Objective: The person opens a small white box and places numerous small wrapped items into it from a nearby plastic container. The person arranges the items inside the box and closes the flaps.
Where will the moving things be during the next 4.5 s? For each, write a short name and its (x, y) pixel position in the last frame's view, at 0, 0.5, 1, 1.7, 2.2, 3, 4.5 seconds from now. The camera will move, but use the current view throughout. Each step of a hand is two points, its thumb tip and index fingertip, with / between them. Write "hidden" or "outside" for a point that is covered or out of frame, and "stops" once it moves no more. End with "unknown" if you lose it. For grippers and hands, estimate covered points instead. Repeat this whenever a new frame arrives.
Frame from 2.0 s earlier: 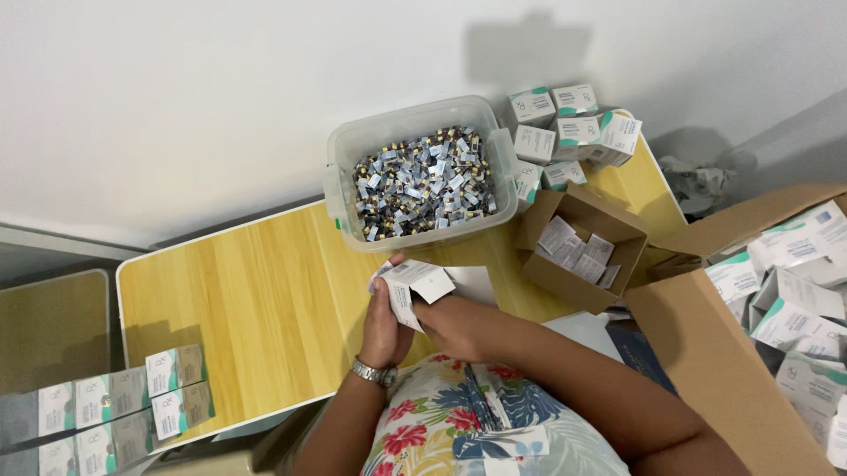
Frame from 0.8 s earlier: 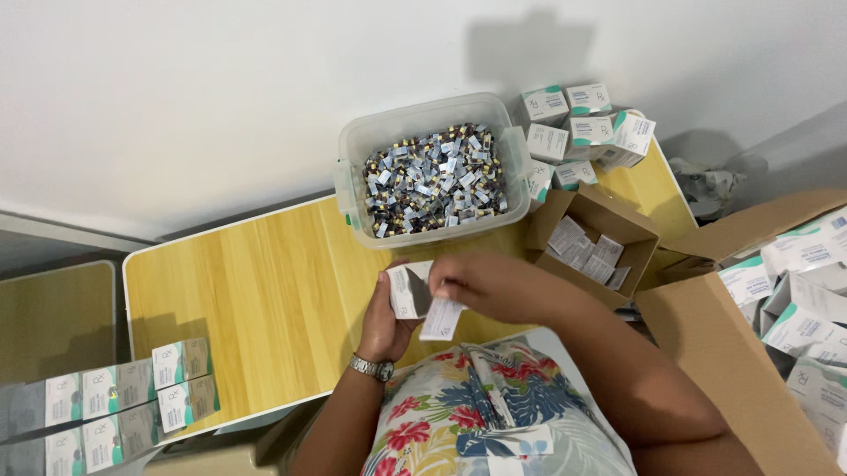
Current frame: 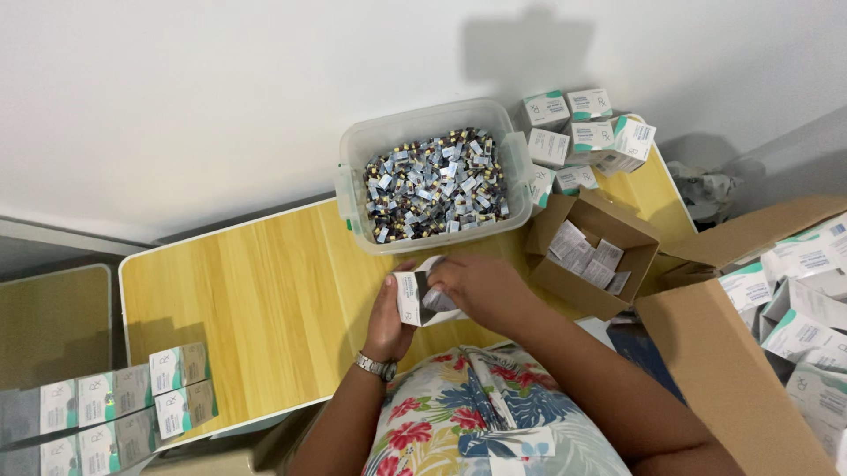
small white carton: (425, 294) (418, 296) (419, 298) (423, 300) (413, 299) (443, 291) (430, 308)
folded paper leaflet: (438, 299) (430, 296) (421, 293) (427, 308) (415, 301) hidden (431, 313)
left hand: (389, 275)/(416, 262) (383, 278)/(410, 260) (381, 279)/(410, 260) (380, 280)/(410, 262) (373, 281)/(403, 262) (425, 311)/(393, 283) (410, 318)/(419, 297)
right hand: (444, 289)/(441, 284) (421, 305)/(415, 298) (433, 292)/(437, 287) (442, 292)/(438, 289) (433, 303)/(421, 291) (456, 315)/(450, 309) (454, 343)/(443, 290)

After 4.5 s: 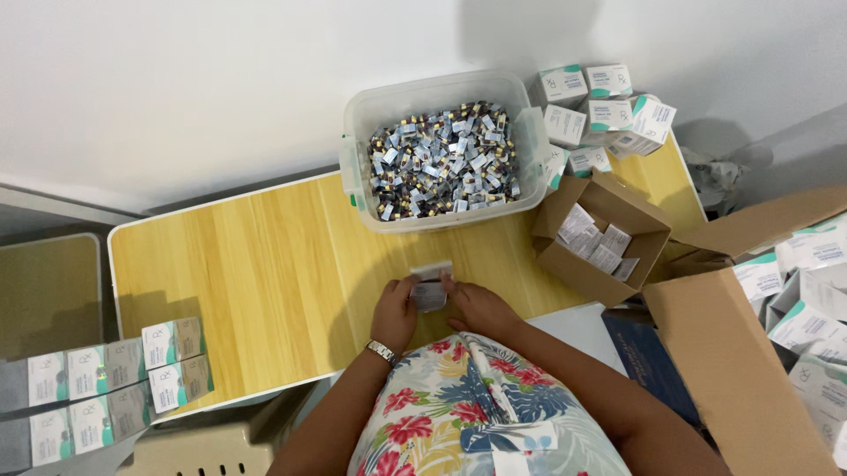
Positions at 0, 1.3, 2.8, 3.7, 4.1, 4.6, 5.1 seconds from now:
small white carton: (429, 290) (431, 293) (430, 279) (430, 279) (435, 273) (424, 280) (424, 280)
handful of foil-wrapped capsules: hidden hidden (466, 149) (538, 207) (576, 224) (505, 261) (480, 243)
left hand: (408, 299)/(417, 277) (429, 316)/(417, 280) (391, 294)/(360, 261) (436, 296)/(415, 262) (464, 304)/(457, 268) (439, 312)/(417, 257) (425, 309)/(404, 261)
right hand: (451, 325)/(442, 271) (446, 303)/(443, 272) (460, 166)/(461, 150) (547, 185)/(541, 170) (587, 208)/(579, 193) (502, 239)/(504, 231) (469, 249)/(474, 232)

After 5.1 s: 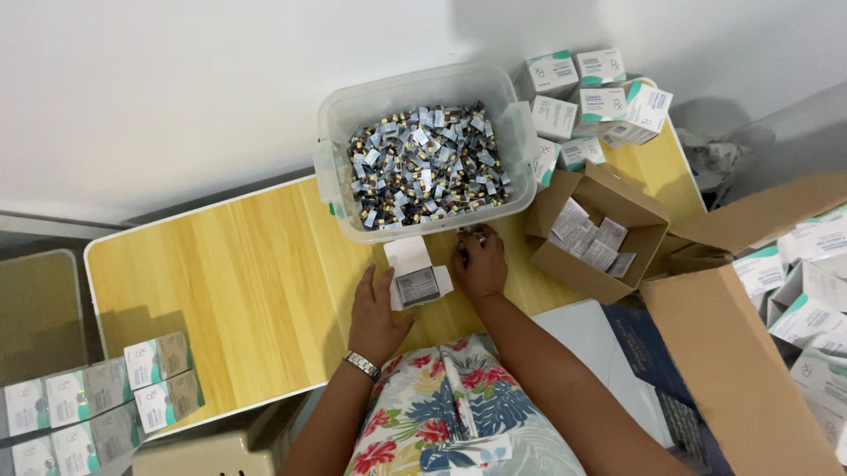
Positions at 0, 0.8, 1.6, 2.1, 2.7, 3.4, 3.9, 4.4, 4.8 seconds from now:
handful of foil-wrapped capsules: hidden hidden hidden (400, 144) (379, 149) (283, 333) (332, 308) (346, 318) (352, 321)
left hand: (414, 317)/(389, 269) (414, 230)/(400, 203) (436, 226)/(426, 169) (419, 191)/(421, 160) (395, 148)/(388, 128) (283, 347)/(289, 325) (338, 310)/(332, 299) (351, 322)/(348, 311) (329, 327)/(327, 315)
right hand: (457, 253)/(461, 234) (488, 252)/(481, 228) (469, 293)/(486, 243) (473, 292)/(488, 242) (471, 286)/(485, 232) (485, 329)/(504, 285) (466, 313)/(477, 283) (477, 289)/(476, 277) (486, 290)/(482, 280)

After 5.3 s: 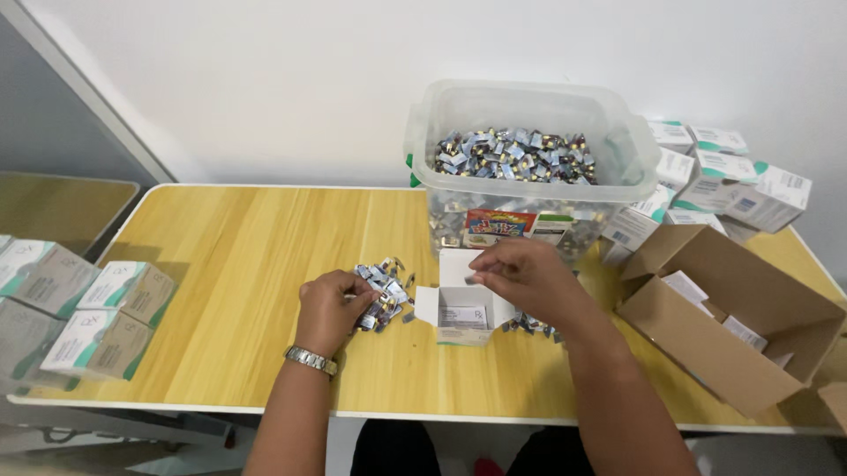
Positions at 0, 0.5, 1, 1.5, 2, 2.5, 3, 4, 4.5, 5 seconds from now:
single foil-wrapped capsule: (474, 278) (467, 313) (467, 313) (467, 313) (467, 313) (467, 313) (467, 313) hidden hidden hidden
single foil-wrapped capsule: hidden hidden hidden hidden (521, 272) (490, 275) (478, 284) hidden hidden hidden
left hand: (375, 296)/(366, 295) (416, 290)/(412, 278) (377, 259)/(373, 246) (384, 278)/(383, 273) (383, 264)/(379, 264) (378, 251)/(374, 252) (382, 250)/(377, 249) (447, 292)/(445, 284) (406, 276)/(403, 257) (419, 262)/(416, 256)
right hand: (475, 278)/(474, 264) (531, 298)/(527, 276) (527, 298)/(522, 280) (526, 294)/(526, 286) (527, 275)/(524, 265) (495, 277)/(489, 265) (473, 298)/(474, 271) (516, 307)/(518, 292) (497, 285)/(499, 261) (520, 307)/(518, 292)

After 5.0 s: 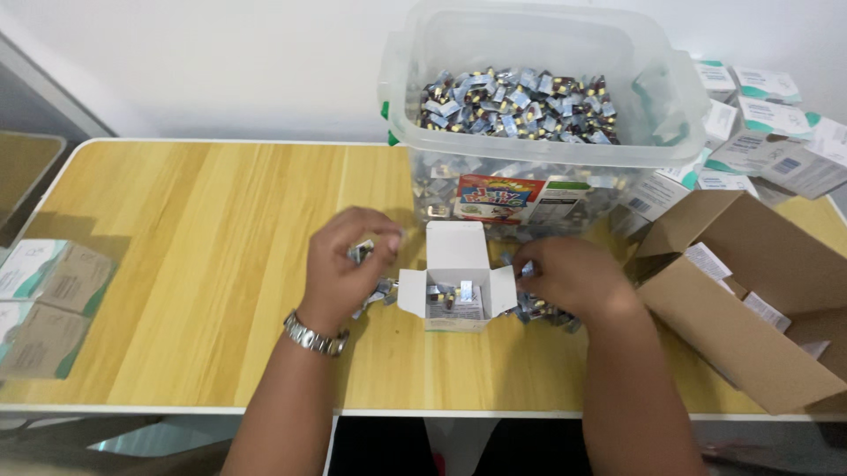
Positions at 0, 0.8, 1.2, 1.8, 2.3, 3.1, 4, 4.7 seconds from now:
single foil-wrapped capsule: hidden hidden hidden (521, 253) (493, 245) hidden hidden hidden
left hand: (399, 238)/(395, 230) (368, 265)/(367, 256) (365, 257)/(368, 235) (362, 241)/(363, 233) (368, 239)/(366, 231) (427, 273)/(428, 252) (351, 274)/(341, 257) (360, 241)/(348, 241)
right hand: (521, 283)/(517, 264) (520, 291)/(522, 274) (521, 281)/(523, 271) (527, 253)/(524, 241) (484, 266)/(487, 240) (528, 281)/(524, 250) (521, 265)/(515, 238) (492, 268)/(484, 236)

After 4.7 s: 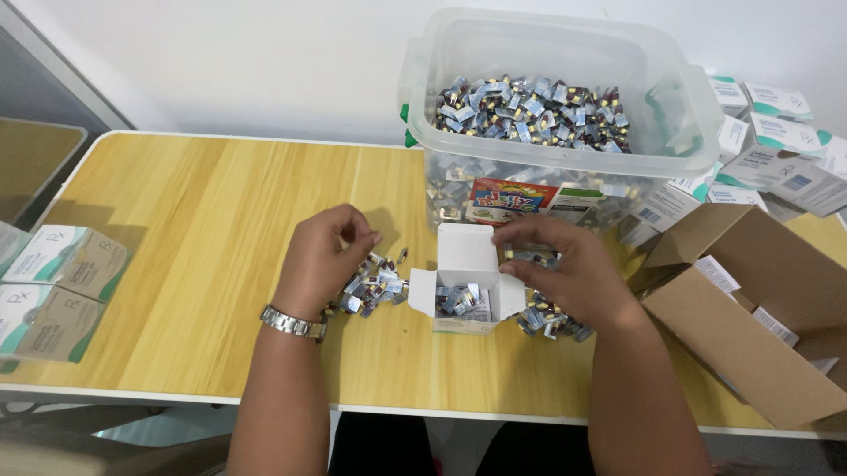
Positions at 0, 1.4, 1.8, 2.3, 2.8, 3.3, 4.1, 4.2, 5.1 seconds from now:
single foil-wrapped capsule: hidden hidden (361, 255) (399, 233) (449, 261) (447, 263) (451, 271) (441, 279) hidden
left hand: (376, 240)/(364, 240) (367, 269)/(365, 257) (365, 261)/(366, 253) (387, 234)/(391, 228) (437, 263)/(443, 255) (437, 265)/(442, 258) (439, 272)/(446, 263) (438, 273)/(443, 265) (371, 252)/(367, 227)
right hand: (505, 271)/(498, 240) (533, 286)/(535, 274) (511, 262)/(511, 251) (524, 243)/(524, 226) (514, 245)/(514, 230) (509, 252)/(509, 230) (508, 252)/(509, 229) (508, 253)/(510, 229) (525, 294)/(524, 275)

